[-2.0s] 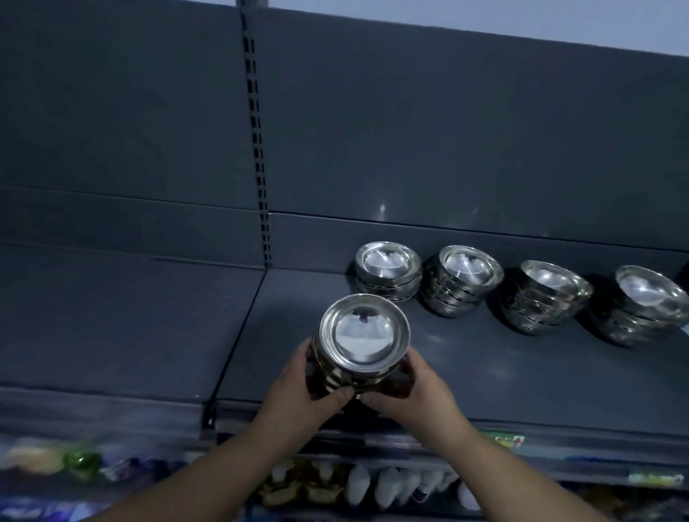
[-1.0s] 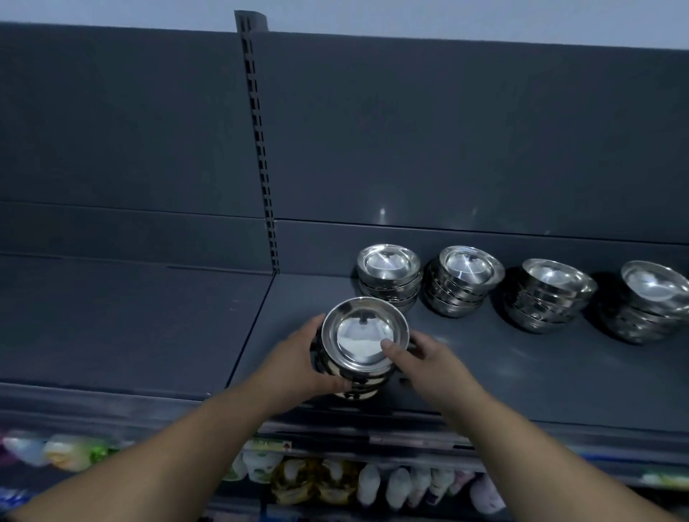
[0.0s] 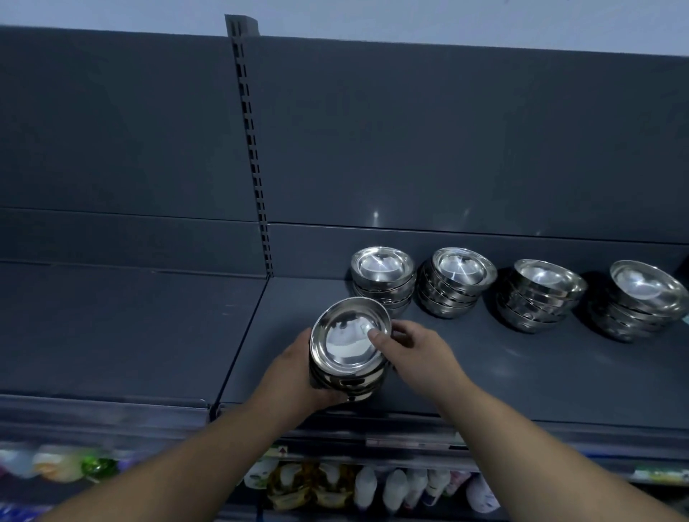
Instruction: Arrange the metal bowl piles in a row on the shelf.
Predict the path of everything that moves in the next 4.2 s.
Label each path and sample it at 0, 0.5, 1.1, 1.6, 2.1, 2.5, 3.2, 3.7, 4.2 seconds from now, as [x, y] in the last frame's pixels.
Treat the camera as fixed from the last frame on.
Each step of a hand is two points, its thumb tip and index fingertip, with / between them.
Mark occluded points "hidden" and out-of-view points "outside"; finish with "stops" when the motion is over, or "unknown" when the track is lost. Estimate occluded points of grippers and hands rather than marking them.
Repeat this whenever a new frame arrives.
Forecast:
left hand: [354, 400]/[337, 329] [353, 389]/[333, 310] [351, 392]/[313, 307] [351, 390]/[317, 305] [354, 389]/[319, 303] [352, 375]/[319, 303] [357, 387]/[317, 299] [353, 386]/[317, 301] [354, 382]/[316, 303]
right hand: [369, 327]/[376, 325] [380, 329]/[381, 326] [384, 329]/[384, 325] [383, 335]/[384, 328] [386, 337]/[387, 332] [396, 328]/[397, 355] [392, 326]/[393, 344] [393, 332]/[388, 335] [395, 332]/[389, 331]

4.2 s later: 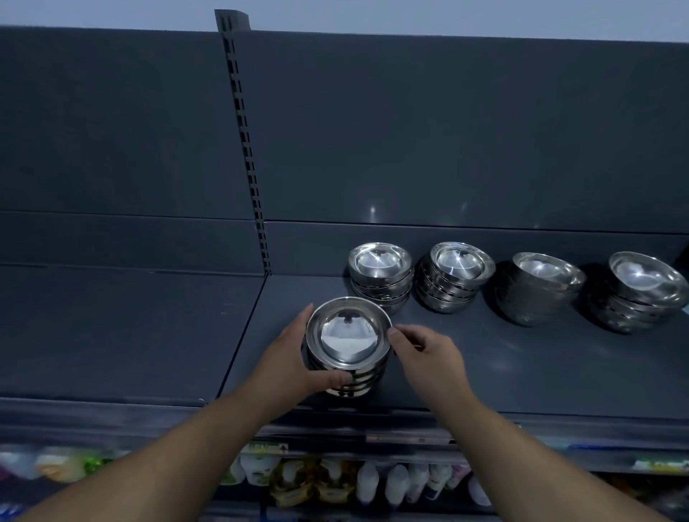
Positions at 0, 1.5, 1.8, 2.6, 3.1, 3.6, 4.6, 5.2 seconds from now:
stack of steel bowls: [348, 344] [266, 333] [265, 333] [254, 339] stops
stack of steel bowls: [380, 274] [380, 274] [380, 274] [380, 274] [380, 274] [380, 274] [383, 275] [389, 289]
left hand: [352, 379]/[313, 300] [252, 381]/[236, 317] [248, 380]/[237, 318] [241, 377]/[225, 305] [256, 330]/[238, 280] [391, 334]/[373, 284] [391, 332]/[359, 277] [385, 348]/[371, 291]
right hand: [393, 328]/[387, 327] [284, 379]/[299, 329] [282, 382]/[297, 335] [260, 387]/[289, 326] [314, 376]/[341, 321] [432, 356]/[434, 317] [399, 336]/[411, 278] [414, 338]/[415, 284]

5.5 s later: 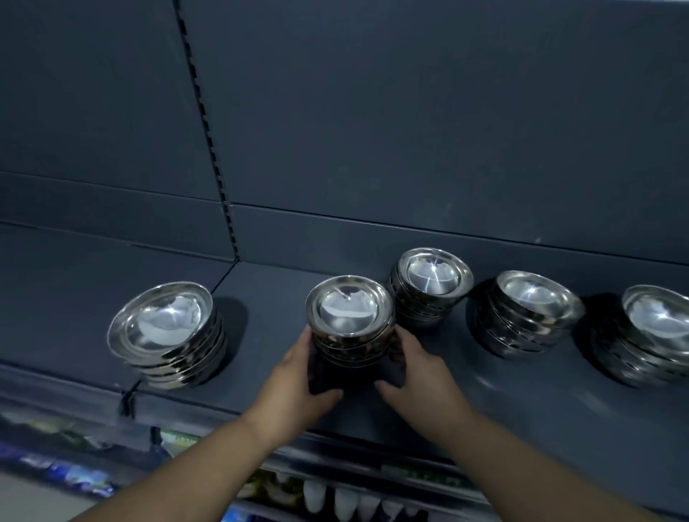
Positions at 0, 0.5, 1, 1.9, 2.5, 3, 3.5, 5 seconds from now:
stack of steel bowls: [351, 320] [367, 350] [367, 346] [369, 346] [372, 350] [374, 349] stops
left hand: [344, 392]/[317, 321] [372, 398]/[338, 348] [367, 391]/[334, 333] [362, 397]/[333, 322] [368, 394]/[323, 299] [370, 387]/[327, 309] [367, 390]/[330, 305] [384, 386]/[329, 308]
right hand: [375, 383]/[387, 318] [391, 405]/[409, 326] [383, 387]/[395, 329] [394, 393]/[403, 332] [389, 397]/[402, 320] [391, 393]/[407, 314] [394, 390]/[411, 317] [395, 407]/[414, 318]

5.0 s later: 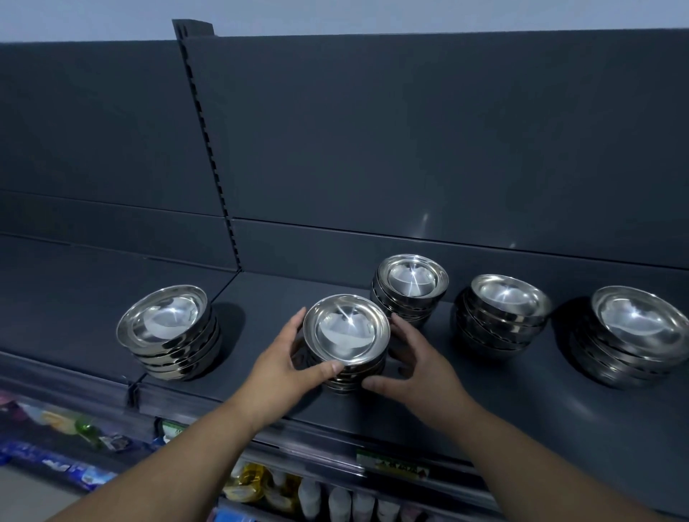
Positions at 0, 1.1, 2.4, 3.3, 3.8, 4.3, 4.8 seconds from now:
stack of steel bowls: [347, 340] [337, 345] [264, 341] [275, 356] stops
left hand: [346, 370]/[308, 305] [331, 399]/[300, 340] [243, 388]/[230, 331] [256, 388]/[244, 315] [409, 410]/[409, 343] [400, 357]/[369, 313] [389, 342]/[370, 295]
right hand: [360, 392]/[384, 315] [359, 410]/[371, 336] [272, 396]/[297, 337] [319, 421]/[353, 357] [460, 427]/[479, 368] [446, 396]/[441, 333] [429, 334]/[437, 294]

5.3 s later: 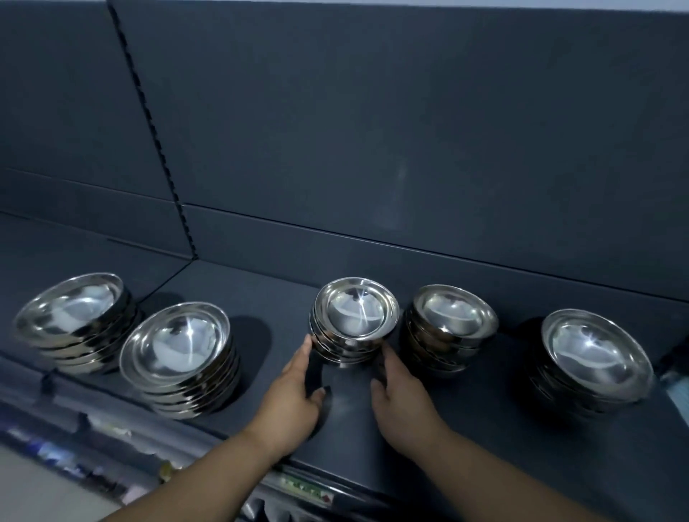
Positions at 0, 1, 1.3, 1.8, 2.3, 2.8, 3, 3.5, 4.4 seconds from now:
stack of steel bowls: [353, 320] [362, 369] [363, 362] [359, 368] [358, 369] [358, 371] [357, 365] [357, 369] [357, 372]
left hand: [323, 392]/[311, 331] [341, 422]/[319, 331] [346, 413]/[326, 329] [350, 421]/[319, 328] [347, 420]/[321, 327] [350, 417]/[324, 330] [342, 409]/[323, 320] [341, 409]/[321, 322] [345, 444]/[323, 345]
right hand: [374, 381]/[378, 335] [368, 431]/[394, 346] [374, 417]/[402, 330] [370, 423]/[404, 336] [371, 422]/[402, 340] [366, 410]/[406, 334] [368, 406]/[405, 332] [375, 411]/[403, 345] [378, 441]/[401, 365]

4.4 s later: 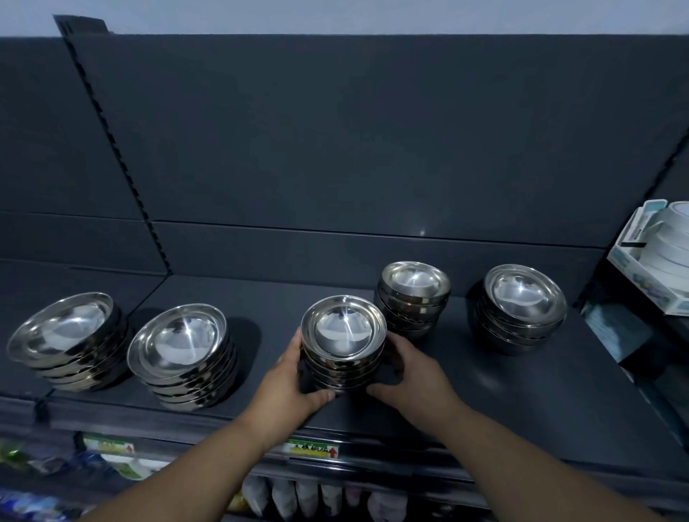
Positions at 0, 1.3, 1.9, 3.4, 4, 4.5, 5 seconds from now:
stack of steel bowls: [342, 341] [330, 367] [309, 367] stops
stack of steel bowls: [412, 297] [412, 297] [412, 297] [418, 304] [467, 357] [473, 357] [480, 367]
left hand: [341, 396]/[310, 324] [312, 428]/[293, 335] [419, 369]/[401, 290] [430, 364]/[383, 320] [479, 430]/[435, 373] [484, 412]/[438, 333] [480, 418]/[452, 331]
right hand: [368, 392]/[378, 329] [333, 428]/[362, 354] [454, 411]/[468, 356] [451, 356]/[447, 309] [510, 428]/[503, 361] [497, 415]/[491, 339] [503, 422]/[503, 336]

